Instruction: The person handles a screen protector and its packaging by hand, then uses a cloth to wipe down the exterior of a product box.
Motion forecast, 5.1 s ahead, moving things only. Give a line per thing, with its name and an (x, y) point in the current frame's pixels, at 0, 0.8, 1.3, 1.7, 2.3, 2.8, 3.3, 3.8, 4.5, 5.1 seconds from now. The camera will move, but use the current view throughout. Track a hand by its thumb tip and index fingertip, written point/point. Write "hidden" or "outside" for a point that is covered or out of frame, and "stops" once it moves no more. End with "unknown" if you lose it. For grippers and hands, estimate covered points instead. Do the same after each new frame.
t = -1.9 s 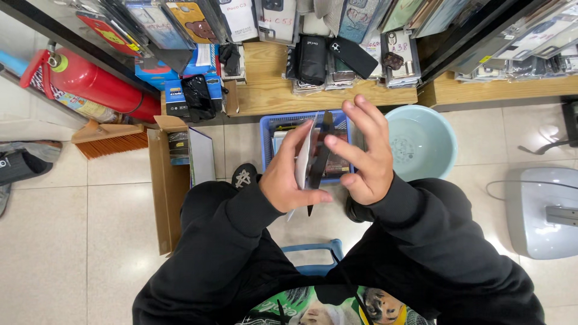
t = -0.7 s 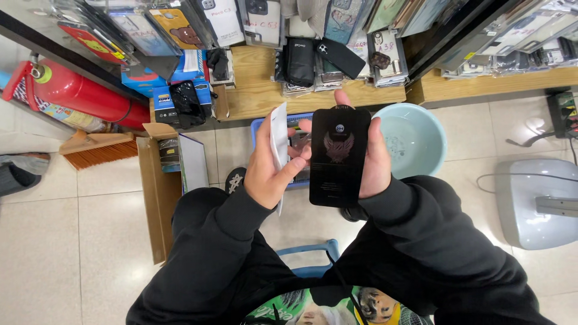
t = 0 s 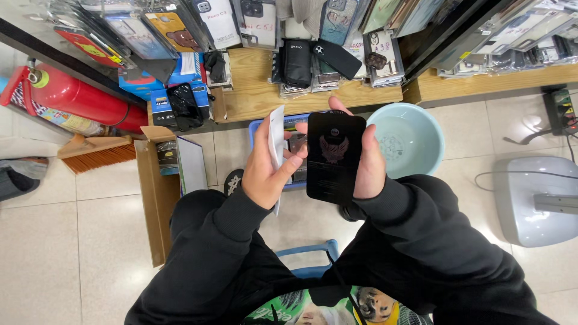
black glass screen protector: (335, 159) (331, 155) (330, 156) (310, 153) (264, 143) (283, 147) (325, 150) (328, 162) (354, 120) (349, 121)
white protector sleeve: (276, 153) (276, 151) (278, 152) (291, 150) (259, 162) (262, 150) (302, 152) (295, 159) (286, 156) (282, 159)
left hand: (299, 154)/(272, 111) (299, 149)/(273, 110) (299, 149)/(273, 109) (309, 169)/(286, 120) (232, 138)/(281, 119) (267, 167)/(285, 124) (296, 162)/(310, 131) (298, 153)/(302, 142) (288, 148)/(292, 147) (291, 148)/(295, 147)
right hand: (375, 125)/(329, 97) (368, 115)/(327, 94) (367, 118)/(326, 95) (329, 151)/(326, 106) (324, 133)/(322, 133) (323, 137)/(320, 140) (334, 153)/(350, 89) (356, 160)/(352, 93) (406, 99)/(385, 78) (398, 98)/(380, 83)

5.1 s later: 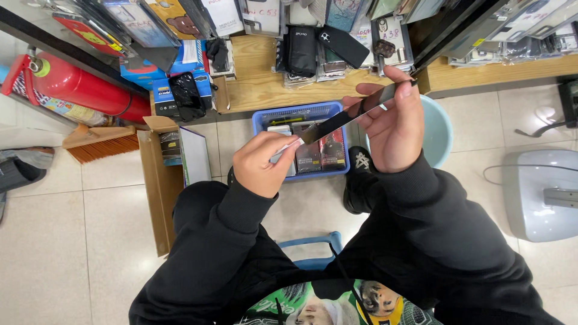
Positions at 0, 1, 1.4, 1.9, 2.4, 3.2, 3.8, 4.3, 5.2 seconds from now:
black glass screen protector: (356, 112) (344, 118) hidden hidden hidden hidden hidden hidden hidden
white protector sleeve: (285, 151) (297, 151) (295, 160) (306, 159) (291, 151) (307, 152) (292, 132) (289, 112) (281, 142)
left hand: (295, 140)/(300, 139) (301, 145)/(304, 141) (295, 139)/(293, 137) (312, 149)/(304, 144) (287, 128)/(281, 130) (293, 141)/(286, 152) (275, 121)/(275, 130) (265, 94)/(259, 85) (283, 154)/(271, 145)
right hand: (409, 87)/(389, 72) (360, 104)/(375, 77) (298, 162)/(298, 125) (318, 136)/(314, 117) (295, 171)/(294, 163) (300, 143)/(298, 155) (302, 139)/(297, 144) (294, 124)/(300, 136) (290, 153)/(295, 149)

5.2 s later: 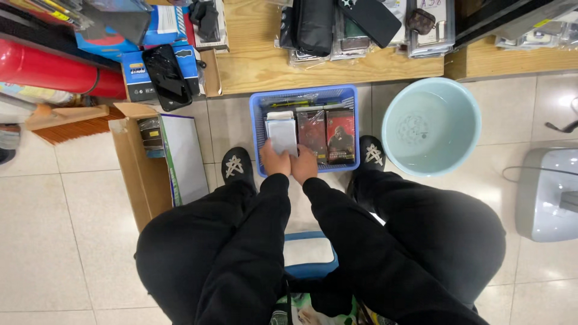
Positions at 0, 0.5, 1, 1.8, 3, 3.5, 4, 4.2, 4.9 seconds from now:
stack of white and blue sleeves: (281, 139) (287, 140) (301, 133) (319, 142) (294, 208) (292, 187) (297, 184) (300, 184) (301, 175)
left hand: (285, 151)/(270, 139) (292, 154)/(273, 141) (304, 142)/(286, 126) (317, 147)/(308, 129) (315, 247)/(325, 169) (279, 189)/(276, 136) (270, 179)/(266, 131) (272, 178)/(265, 135) (260, 174)/(254, 138)
right hand: (292, 153)/(298, 145) (293, 152)/(301, 146) (299, 144)/(303, 133) (322, 145)/(332, 130) (303, 236)/(303, 240) (308, 234)/(301, 242) (314, 224)/(298, 240) (311, 233)/(297, 244) (325, 220)/(305, 238)

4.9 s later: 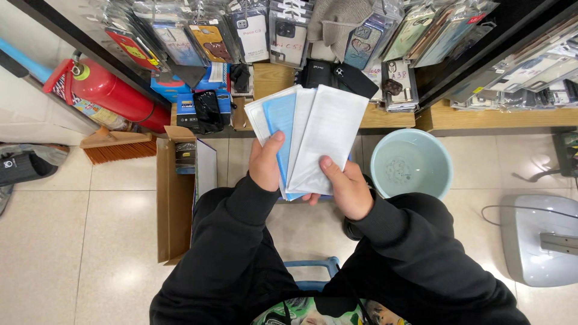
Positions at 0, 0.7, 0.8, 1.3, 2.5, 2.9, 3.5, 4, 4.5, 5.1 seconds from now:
stack of white and blue sleeves: (307, 139) (307, 137) (307, 137) (309, 135) (310, 127) (316, 120) (302, 138) (309, 143) (308, 116) (423, 102)
left hand: (280, 138)/(278, 118) (275, 130)/(281, 111) (280, 127)/(280, 110) (272, 132)/(274, 112) (271, 127)/(276, 105) (272, 122)/(271, 102) (300, 135)/(290, 119) (309, 155)/(298, 123) (335, 145)/(300, 107) (290, 182)/(275, 173)
right hand: (322, 158)/(308, 178) (325, 155)/(309, 173) (325, 154)/(309, 172) (331, 150)/(315, 168) (339, 148)/(320, 160) (350, 141)/(330, 153) (319, 159)/(332, 136) (307, 170)/(309, 174) (319, 144)/(322, 145) (388, 117)/(385, 125)

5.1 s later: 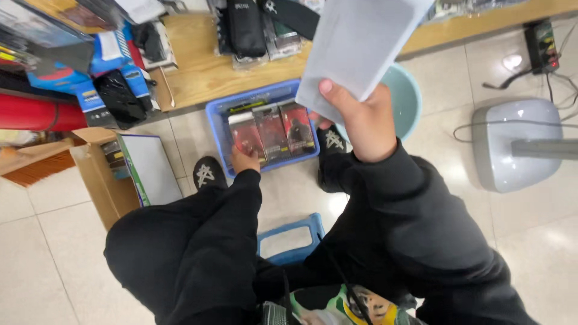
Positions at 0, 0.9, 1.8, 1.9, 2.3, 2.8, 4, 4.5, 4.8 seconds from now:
stack of white and blue sleeves: (361, 50) (294, 113) (356, 100) (349, 104) (341, 117) (318, 152) (261, 160) (253, 166) (249, 168)
dark red product box: (247, 139) (248, 177) (252, 171) (253, 173) (262, 184) (261, 172) (261, 175) (257, 184) (254, 186)
left hand: (254, 151)/(235, 146) (249, 174)/(212, 127) (243, 170)/(236, 152) (245, 173)/(237, 159) (255, 183)/(241, 167) (245, 175)/(229, 165) (243, 179)/(217, 168) stops
right hand: (319, 82)/(320, 90) (273, 159)/(276, 130) (308, 142)/(301, 115) (303, 147)/(296, 123) (288, 158)/(286, 142) (267, 180)/(273, 157) (280, 190)/(284, 146) (258, 184)/(254, 171) (258, 183)/(254, 171)

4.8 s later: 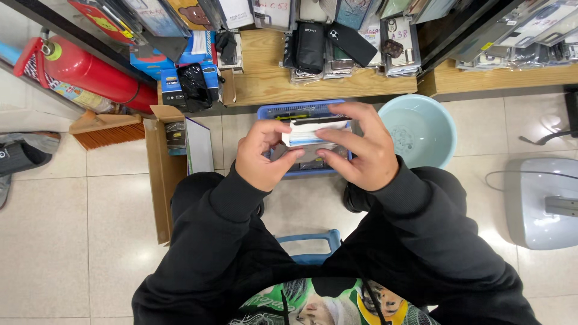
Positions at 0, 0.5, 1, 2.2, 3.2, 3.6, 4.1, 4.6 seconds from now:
dark red product box: (312, 152) (311, 157) (307, 166) (309, 169) (256, 129) (254, 126) (278, 174) (275, 161)
gray cloth: hidden hidden hidden hidden outside outside (338, 133) (324, 119)
left hand: (301, 150)/(287, 133) (293, 135)/(286, 113) (288, 122)/(294, 117) (290, 126)/(298, 136) (246, 108)/(239, 89) (247, 104)/(237, 67) (256, 166)/(285, 108) (279, 195)/(275, 127)
right hand: (319, 146)/(318, 135) (330, 134)/(337, 110) (328, 127)/(333, 113) (331, 119)/(327, 129) outside outside (366, 141)/(367, 137) (348, 133)/(363, 131)

